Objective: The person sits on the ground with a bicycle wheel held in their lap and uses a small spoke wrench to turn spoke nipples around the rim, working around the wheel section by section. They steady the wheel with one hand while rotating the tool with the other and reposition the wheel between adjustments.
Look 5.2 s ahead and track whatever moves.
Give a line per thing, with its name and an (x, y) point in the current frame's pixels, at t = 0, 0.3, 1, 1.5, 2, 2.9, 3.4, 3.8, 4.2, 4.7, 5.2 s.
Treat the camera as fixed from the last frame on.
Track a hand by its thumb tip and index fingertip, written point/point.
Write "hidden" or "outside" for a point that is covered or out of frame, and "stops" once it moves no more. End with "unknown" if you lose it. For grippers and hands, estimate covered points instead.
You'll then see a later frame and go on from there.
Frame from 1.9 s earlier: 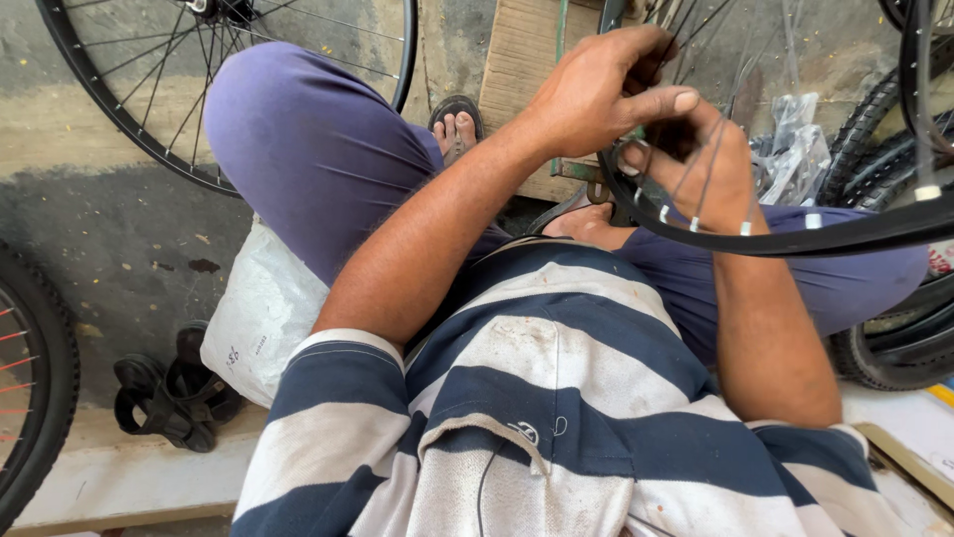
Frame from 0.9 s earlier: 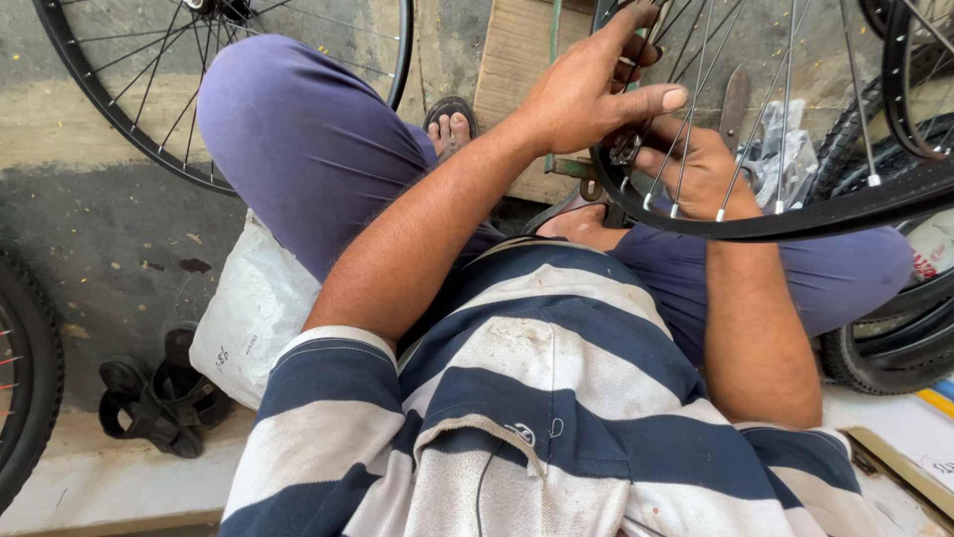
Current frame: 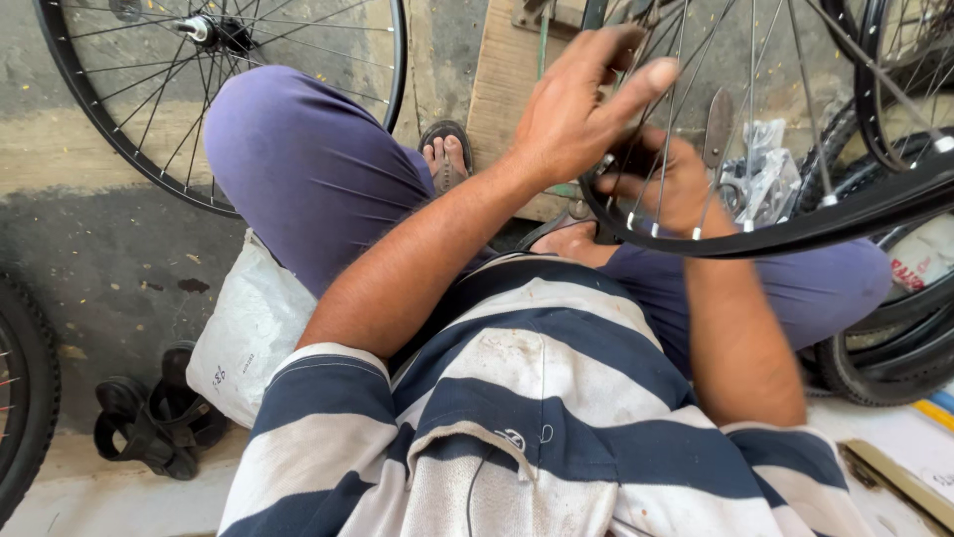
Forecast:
black spoked bicycle wheel: (768, 104) (763, 107) (749, 121) (747, 122) (786, 88) (759, 98) (761, 94) (765, 93) (761, 86) (754, 99) (751, 106)
round metal spoke wrench: (608, 164) (609, 166) (613, 170) (613, 172) (702, 215) (645, 202) (625, 190) (652, 210) (658, 210) (613, 169) hidden
left hand: (667, 88)/(640, 29) (653, 119)/(640, 49) (635, 85)/(640, 17) (638, 89)/(639, 23) (676, 115)/(666, 89) (648, 112)/(637, 61) (641, 96)/(633, 44) (658, 111)/(640, 70) (659, 112)/(645, 79) (655, 57)/(637, 32) (649, 107)/(641, 41)
right hand: (604, 185)/(605, 148) (632, 102)/(640, 83) (615, 172)/(611, 153) (597, 177)/(636, 144) (743, 230)/(706, 174) (625, 203)/(627, 181) (650, 201)/(626, 161) (673, 218)/(653, 176) (687, 215)/(661, 173) (613, 191)/(617, 155) (629, 119)/(628, 100)

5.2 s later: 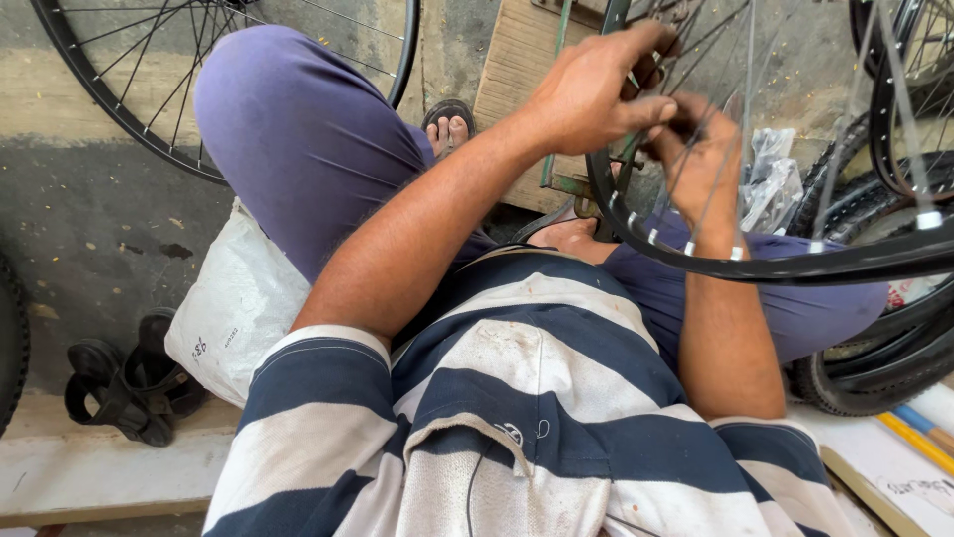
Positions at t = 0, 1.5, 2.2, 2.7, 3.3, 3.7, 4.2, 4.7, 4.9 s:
black spoked bicycle wheel: (775, 119) (732, 133) (699, 136) (820, 135) (739, 135) (742, 137) (743, 137) (771, 141) (761, 133)
round metal spoke wrench: hidden (610, 152) (641, 145) (662, 140) (661, 166) (624, 192) (628, 177) (657, 163) (659, 157)
left hand: (670, 109)/(669, 38) (644, 105)/(644, 36) (637, 106)/(639, 51) (713, 283)/(729, 241) (596, 229)/(615, 200) (595, 228)/(613, 200) (594, 228)/(614, 200) (598, 229)/(624, 186) (602, 120)/(612, 101)
right hand: (647, 119)/(648, 98) (618, 162)/(623, 141) (609, 159)/(608, 123) (671, 137)/(684, 116) (670, 154)/(661, 140) (629, 164)/(615, 171) (634, 160)/(620, 164) (662, 160)/(664, 142) (666, 152)/(668, 138)

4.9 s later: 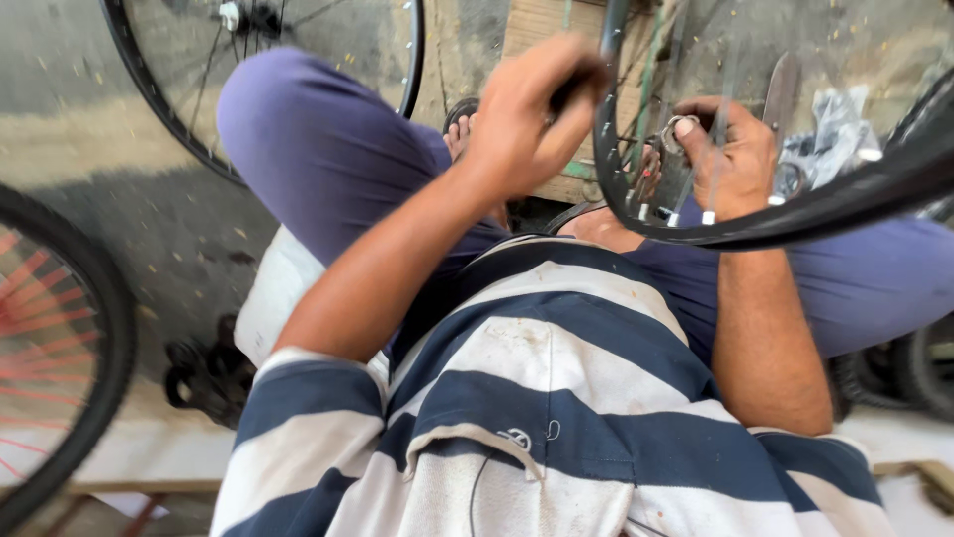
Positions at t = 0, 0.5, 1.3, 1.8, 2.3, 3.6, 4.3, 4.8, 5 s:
black spoked bicycle wheel: (760, 90) (776, 79) (772, 82) (772, 84) (771, 83) (770, 82) (788, 60) (792, 71) (797, 70)
round metal spoke wrench: (680, 133) (630, 117) (631, 154) (638, 160) (638, 157) (641, 153) (659, 185) (626, 126) (618, 126)
left hand: (586, 97)/(594, 76) (637, 70)/(635, 51) (640, 135)/(659, 139) (632, 165)/(668, 152) (655, 108)/(653, 108) (652, 179)/(641, 139) (632, 185)/(676, 171) (647, 130)/(620, 111) (651, 76)/(632, 44)
right hand: (686, 126)/(688, 111) (632, 121)/(632, 99) (629, 217)/(649, 190) (620, 213)/(644, 198) (652, 166)/(653, 136) (682, 167)/(689, 150) (694, 239)/(715, 222) (637, 151)/(640, 112) (625, 133)/(633, 111)

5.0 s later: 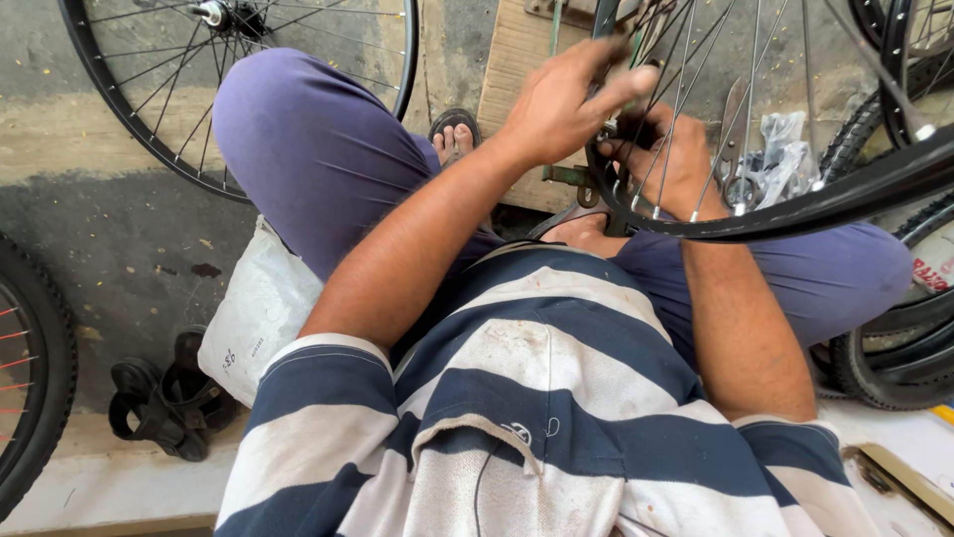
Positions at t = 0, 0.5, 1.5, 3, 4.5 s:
black spoked bicycle wheel: (768, 90) (760, 101) (755, 107) (751, 104) (734, 113)
round metal spoke wrench: (605, 137) (630, 144) (621, 149) (618, 144) (670, 121)
left hand: (640, 91)/(619, 62) (653, 116)/(634, 24) (656, 120)/(636, 30) (646, 104)/(639, 32) (599, 218)/(610, 187)
right hand: (611, 144)/(619, 124) (641, 130)/(636, 115) (621, 152)/(619, 135) (627, 149)/(619, 126) (674, 124)/(685, 104)

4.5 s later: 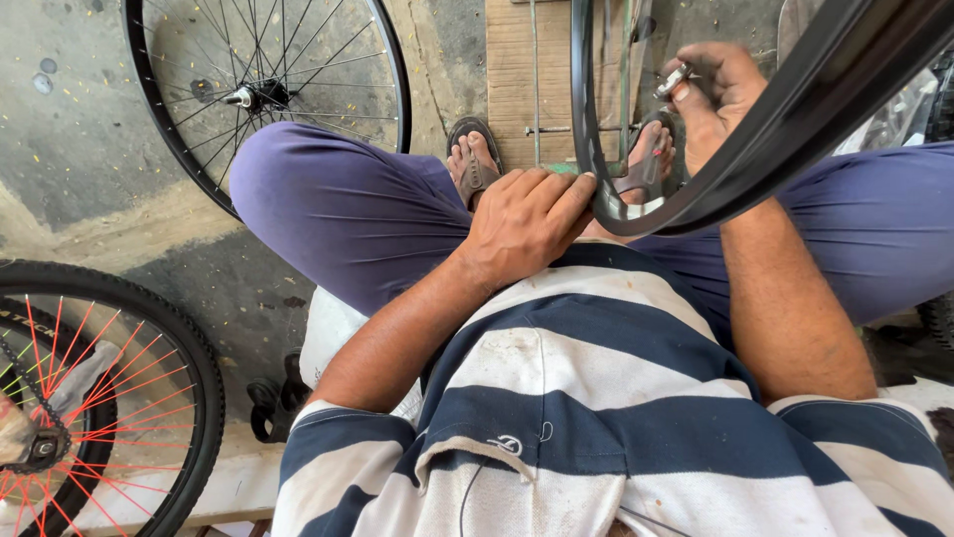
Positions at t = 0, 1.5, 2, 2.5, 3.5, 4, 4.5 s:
black spoked bicycle wheel: (715, 67) (716, 71) (712, 72) (710, 72) (708, 71) (719, 63) (742, 45)
round metal spoke wrench: (674, 81) (660, 145) (658, 153) (655, 155) (665, 128) (667, 95) (640, 85)
left hand: (590, 210)/(590, 178) (596, 214)/(597, 181) (597, 220)/(596, 183) (618, 227)/(616, 190) (592, 216)/(593, 187) (586, 234)/(597, 167) (601, 52)/(596, 24)
right hand: (680, 83)/(686, 58) (643, 120)/(640, 123) (643, 119)/(637, 135) (635, 125)/(634, 140) (668, 124)/(665, 108) (669, 108)/(667, 72) (635, 97)/(631, 64)

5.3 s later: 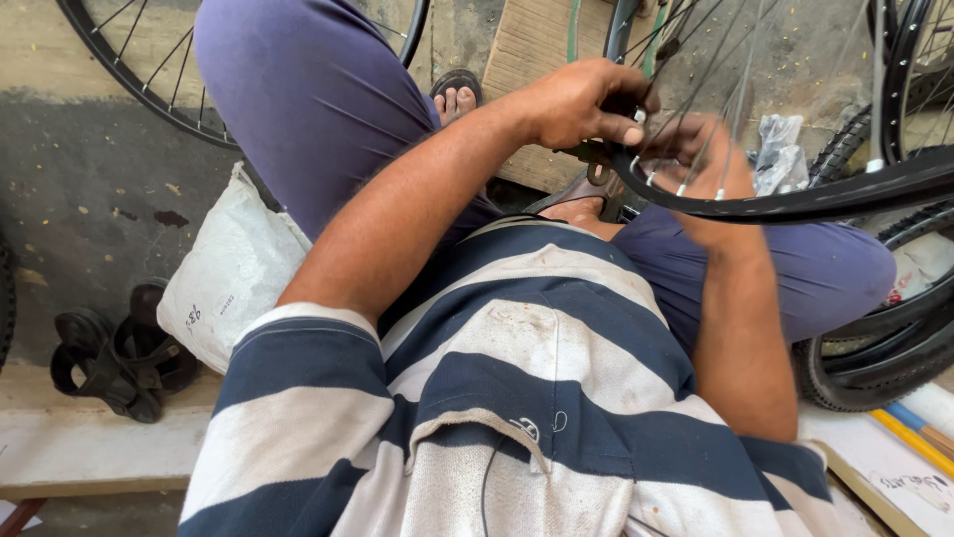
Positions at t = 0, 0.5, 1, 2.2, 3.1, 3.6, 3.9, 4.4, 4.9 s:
black spoked bicycle wheel: (783, 90) (792, 79) (843, 56) (784, 87) (787, 66) (801, 70) (782, 89) (780, 90) (797, 76)
round metal spoke wrench: (638, 119) (662, 137) (693, 161) (642, 125) (627, 107) (698, 82) (648, 124) (642, 126) hidden
left hand: (640, 143)/(653, 104) (654, 124)/(640, 83) (693, 178)/(724, 154) (661, 142)/(638, 107) (629, 112)/(623, 84) (714, 103)/(692, 37) (665, 75)/outside (647, 146)/(649, 104) (656, 149)/(643, 132)
right hand: (632, 178)/(654, 144) (622, 177)/(637, 171) (706, 208)/(731, 191) (629, 191)/(649, 178) (634, 125)/(639, 86) (691, 99)/(712, 59) (652, 150)/(669, 104) (644, 151)/(659, 116) (641, 201)/(660, 189)

